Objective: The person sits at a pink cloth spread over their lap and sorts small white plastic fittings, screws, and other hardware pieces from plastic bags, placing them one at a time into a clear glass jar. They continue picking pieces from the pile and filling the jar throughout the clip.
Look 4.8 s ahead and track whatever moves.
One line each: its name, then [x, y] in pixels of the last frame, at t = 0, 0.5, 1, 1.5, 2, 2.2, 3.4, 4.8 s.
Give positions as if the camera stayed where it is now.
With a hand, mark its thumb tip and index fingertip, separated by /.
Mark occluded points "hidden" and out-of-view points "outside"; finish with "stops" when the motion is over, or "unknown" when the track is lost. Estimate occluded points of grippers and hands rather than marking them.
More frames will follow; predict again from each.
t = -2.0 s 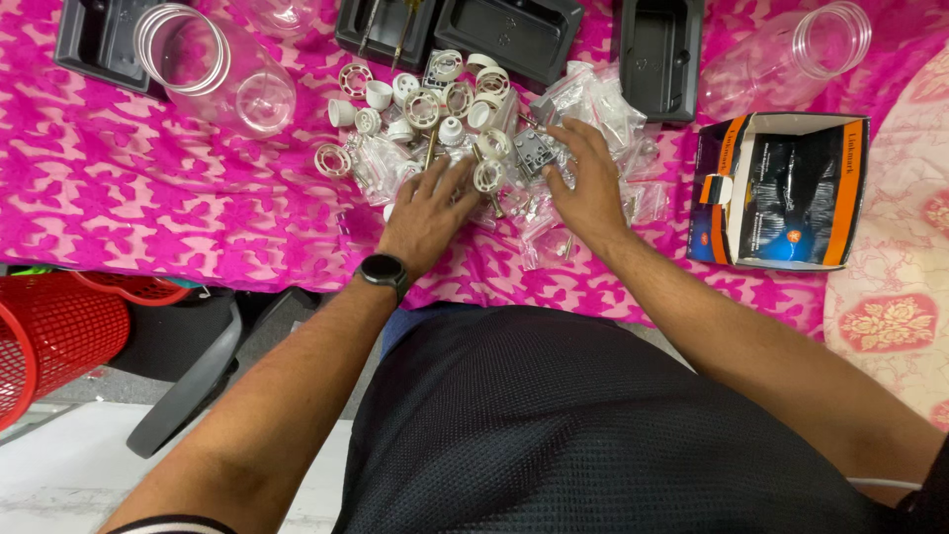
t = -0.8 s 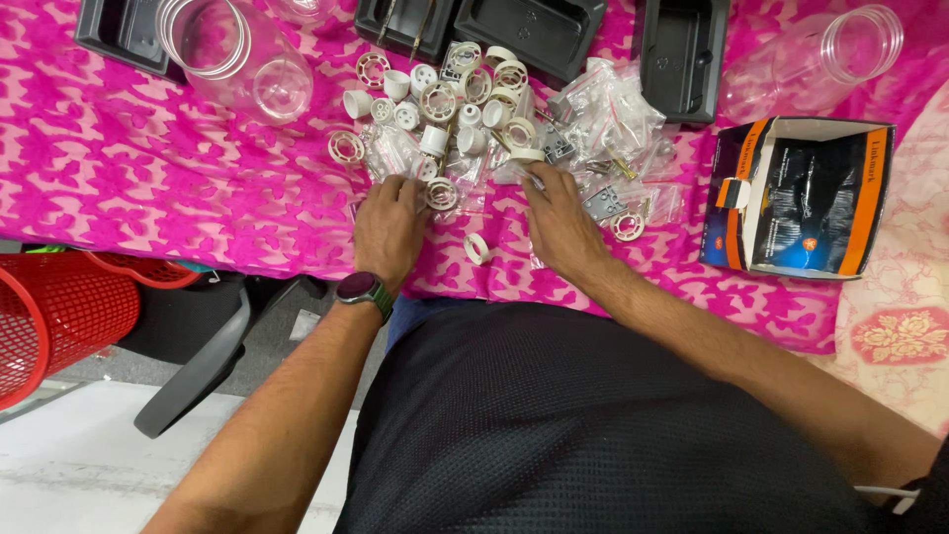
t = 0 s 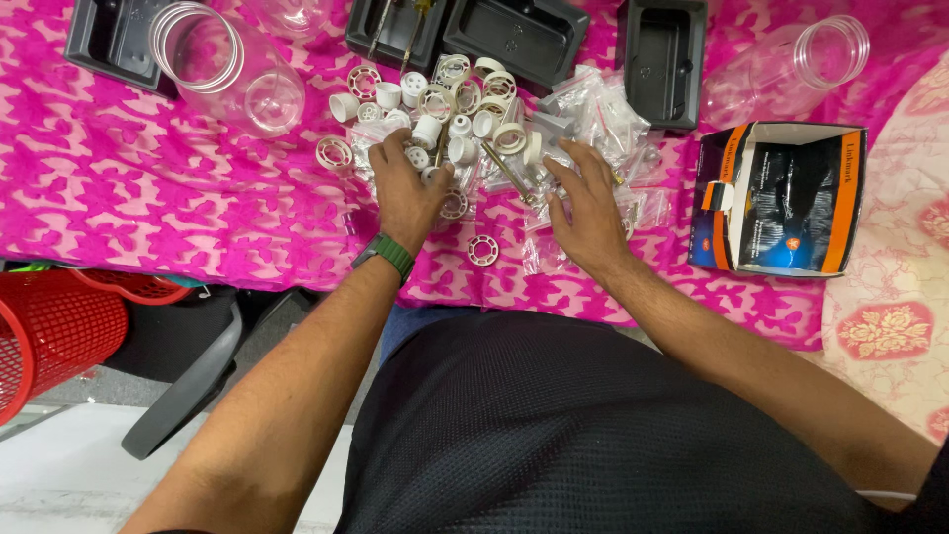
clear jar: [227, 70] [227, 70] [227, 70] [227, 70] [227, 70] [227, 70] [227, 70] outside
white plastic socket fitting: hidden [410, 141] [437, 137] [527, 149] [560, 165] [568, 167] hidden hidden
white plastic socket fitting: [427, 131] [427, 131] [427, 131] [427, 131] [427, 131] [441, 134] [524, 154] [567, 148]
left hand: [445, 171]/[402, 132] [422, 133]/[409, 123] [455, 135]/[440, 119] [532, 158]/[526, 130] [519, 167]/[519, 112] [465, 147]/[461, 117] [486, 121]/[467, 116] [286, 23]/outside
right hand: [552, 198]/[548, 163] [578, 205]/[574, 173] [628, 178]/[636, 143] [538, 198]/[545, 142] [561, 180]/[567, 151] [573, 178]/[571, 149] [527, 175]/[530, 146] [571, 162]/[577, 138]

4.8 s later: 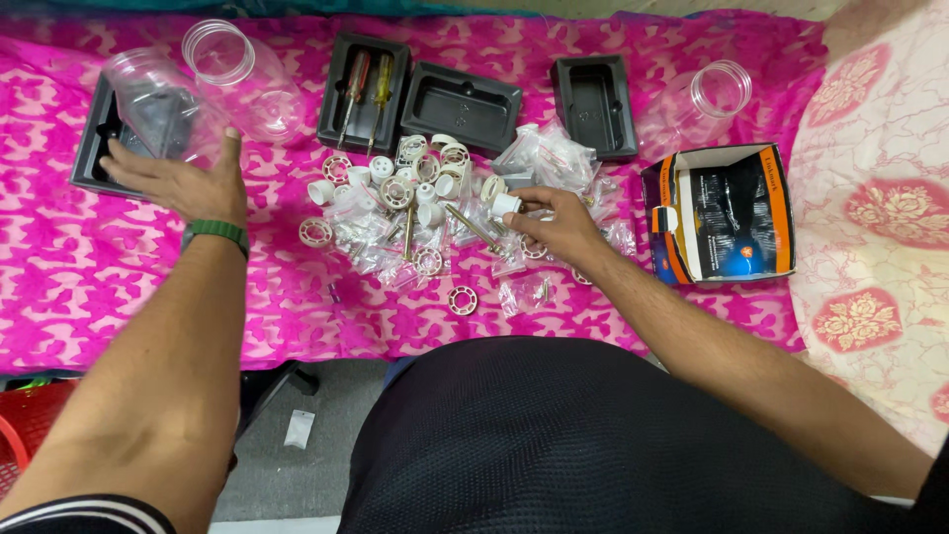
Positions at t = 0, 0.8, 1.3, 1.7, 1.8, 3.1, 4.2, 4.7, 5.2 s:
clear jar: [166, 107] [217, 160] [406, 190] [440, 197] [440, 198] [475, 193] [493, 194] stops
white plastic socket fitting: [506, 206] [501, 202] [495, 150] [484, 159] [480, 159] hidden hidden hidden hidden
white plastic socket fitting: [430, 215] [430, 215] hidden hidden hidden hidden [425, 206] [463, 187] hidden
left hand: [232, 141]/[106, 141] [279, 178]/[203, 221] [424, 255]/[348, 189] [438, 259]/[386, 189] [441, 257]/[387, 186] [478, 259]/[418, 185] [435, 207]/[413, 194] [477, 194]/[456, 162] [422, 199]/[402, 177]
right hand: [507, 220]/[510, 198] [502, 216]/[506, 194] [507, 162]/[505, 144] [487, 186]/[492, 140] [484, 189]/[487, 141] [464, 231]/[495, 139] [477, 240]/[514, 146] stops

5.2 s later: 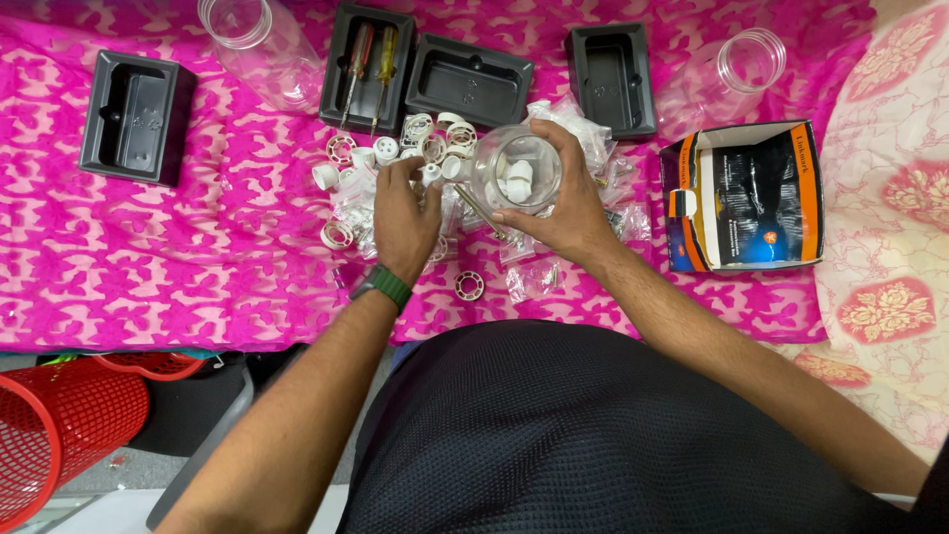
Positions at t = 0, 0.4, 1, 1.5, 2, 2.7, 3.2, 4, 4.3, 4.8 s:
clear jar: [513, 172] [516, 175] [518, 175] [519, 169] [521, 168] [509, 170] [491, 176] [482, 175] stops
white plastic socket fitting: [430, 174] [434, 168] [440, 160] [446, 152] [521, 141] hidden hidden hidden hidden hidden
left hand: [438, 178]/[418, 154] [434, 206]/[438, 170] [423, 211]/[432, 181] [438, 158]/[429, 145] [515, 153]/[510, 122] [342, 183]/[309, 141] [334, 189]/[316, 168] [434, 161]/[410, 125] [372, 166]/[344, 139] [379, 181]/[375, 165]
right hand: [492, 221]/[536, 126] [494, 222]/[539, 129] [498, 225]/[543, 130] [497, 219]/[540, 125] [493, 214]/[531, 120] [490, 222]/[529, 124] [478, 226]/[504, 128] [465, 223]/[496, 131] stops

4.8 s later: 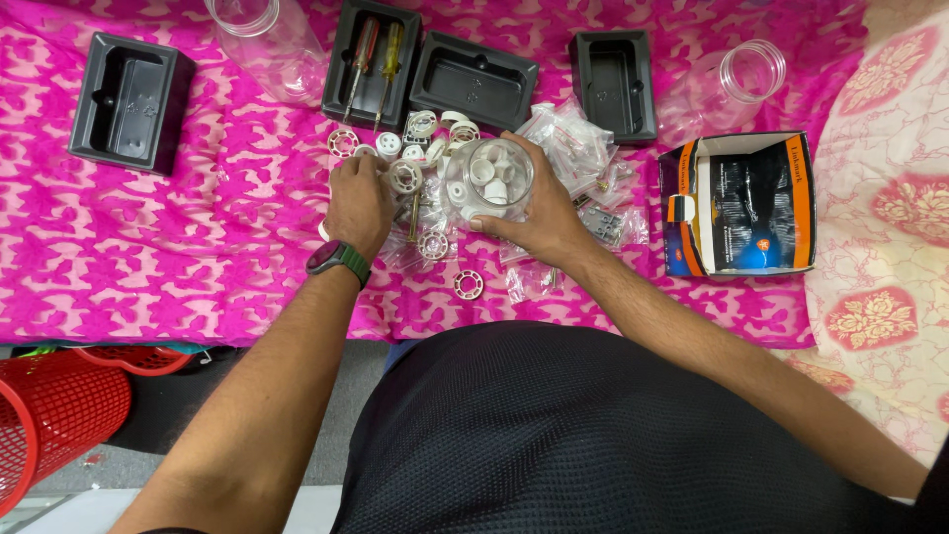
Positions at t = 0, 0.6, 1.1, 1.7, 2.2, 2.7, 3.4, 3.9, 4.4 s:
clear jar: [489, 181] [490, 179] [495, 178] [506, 187] [482, 198] [447, 185] [460, 194] stops
white plastic socket fitting: hidden hidden hidden hidden hidden [504, 167] [508, 178] [525, 190] [481, 164]
left hand: [384, 180]/[381, 163] [402, 184]/[385, 164] [441, 142]/[436, 120] [514, 180]/[501, 138] [501, 235]/[459, 133] [468, 217]/[421, 141] [485, 227]/[447, 147] [490, 229]/[450, 146] [493, 224]/[450, 143]
right hand: [473, 226]/[506, 137] [474, 226]/[510, 138] [480, 224]/[515, 135] [485, 234]/[511, 139] [476, 264]/[503, 158] [502, 231]/[496, 179] [506, 221]/[499, 190] [520, 198]/[528, 181] [480, 181]/[485, 148]

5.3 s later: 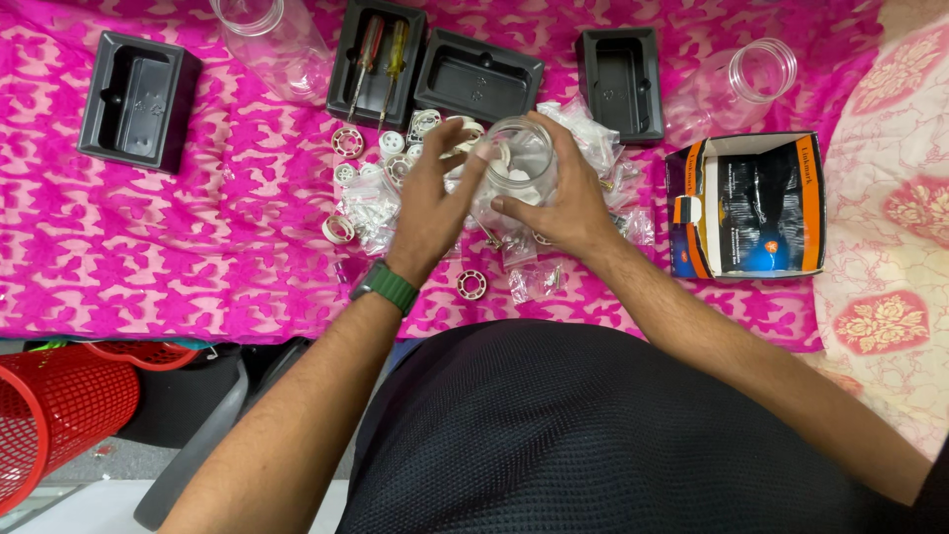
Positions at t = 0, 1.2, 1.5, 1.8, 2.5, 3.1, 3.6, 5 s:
white plastic socket fitting: [391, 142] [391, 142] [391, 142] [394, 142] [474, 97] hidden hidden hidden
white plastic socket fitting: [344, 174] [344, 174] [344, 174] [344, 174] [344, 174] [344, 174] [344, 174] [375, 169]
left hand: [483, 159]/[456, 128] [436, 206]/[418, 184] [425, 191]/[408, 152] [426, 194]/[408, 148] [495, 159]/[484, 124] [491, 201]/[487, 180] [392, 229]/[381, 196] [388, 186]/[364, 152]
right hand: [495, 208]/[533, 116] [497, 215]/[535, 133] [497, 216]/[534, 134] [497, 217]/[535, 135] [499, 218]/[537, 133] [500, 218]/[536, 132] [494, 225]/[532, 137] [494, 225]/[532, 139]

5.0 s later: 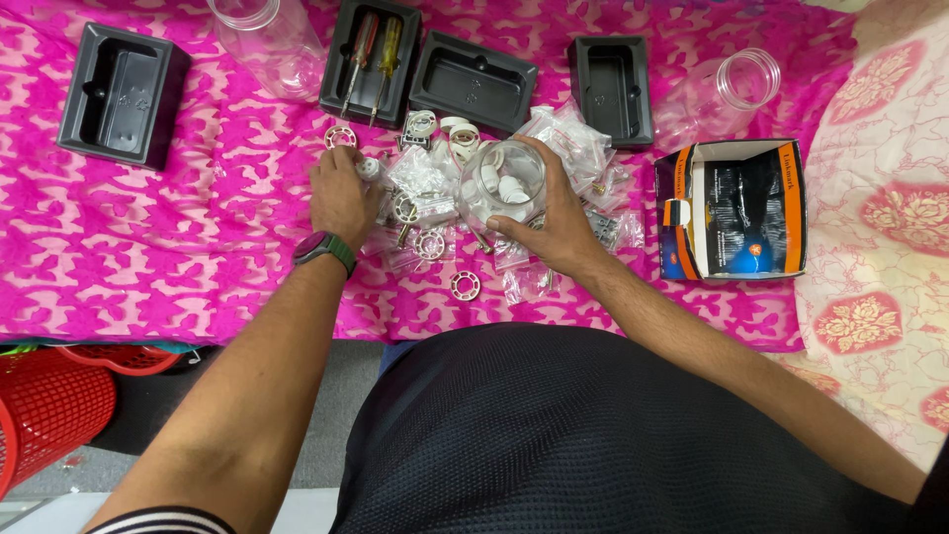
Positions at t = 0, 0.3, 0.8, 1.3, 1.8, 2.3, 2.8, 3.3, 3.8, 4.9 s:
clear jar: [503, 184] [504, 183] [502, 180] [501, 180] [514, 182] [515, 177] [512, 173] [515, 176] [514, 172] [521, 166]
white plastic socket fitting: [368, 169] [366, 167] [381, 176] [390, 137] [526, 144] hidden hidden hidden hidden hidden
left hand: [379, 187]/[355, 153] [369, 183]/[365, 154] [380, 193]/[369, 159] [403, 149]/[382, 116] [536, 169]/[521, 118] [520, 186]/[518, 134] [526, 208]/[495, 122] [523, 208]/[494, 128] [522, 205]/[496, 124] [534, 201]/[505, 121]
right hand: [487, 226]/[525, 141] [487, 226]/[523, 142] [487, 225]/[524, 139] [486, 226]/[522, 139] [494, 223]/[528, 137] [496, 225]/[528, 136] [509, 226]/[524, 129] [542, 192]/[540, 119] [552, 202]/[552, 170] [571, 133]/[582, 118]

